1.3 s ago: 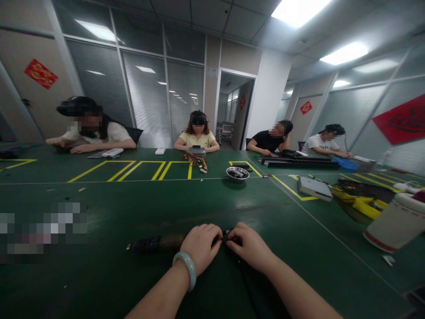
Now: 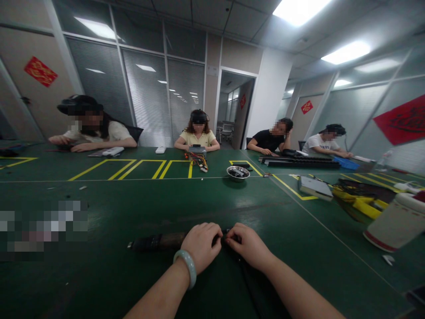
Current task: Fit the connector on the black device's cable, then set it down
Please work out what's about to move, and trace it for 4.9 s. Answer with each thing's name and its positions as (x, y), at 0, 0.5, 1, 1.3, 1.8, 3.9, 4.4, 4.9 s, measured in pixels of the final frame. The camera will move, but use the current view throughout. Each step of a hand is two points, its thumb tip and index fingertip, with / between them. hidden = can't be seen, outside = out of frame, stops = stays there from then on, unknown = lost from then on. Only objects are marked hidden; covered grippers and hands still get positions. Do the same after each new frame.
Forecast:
black cylindrical device with cable: (179, 240) (179, 240) (179, 240) (179, 239) (180, 240) hidden hidden (319, 211)
left hand: (220, 239)/(222, 238) (220, 239)/(222, 236) (219, 237)/(221, 237) (220, 237)/(221, 238) (219, 235)/(221, 234) (215, 240)/(219, 231) stops
right hand: (229, 241)/(229, 242) (229, 241)/(229, 242) (229, 239)/(228, 239) (228, 240)/(229, 241) (223, 237)/(216, 225) unknown

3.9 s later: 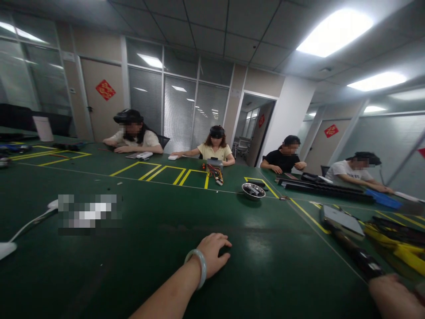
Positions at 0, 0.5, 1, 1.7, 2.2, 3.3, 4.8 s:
black cylindrical device with cable: hidden hidden (347, 251) (193, 237) (190, 236) (189, 247) (186, 244)
left hand: (229, 255)/(232, 247) (229, 255)/(233, 247) (231, 252)/(233, 246) (225, 236)/(226, 230) (222, 234)/(221, 230) (229, 256)/(231, 240) (224, 252)/(225, 247)

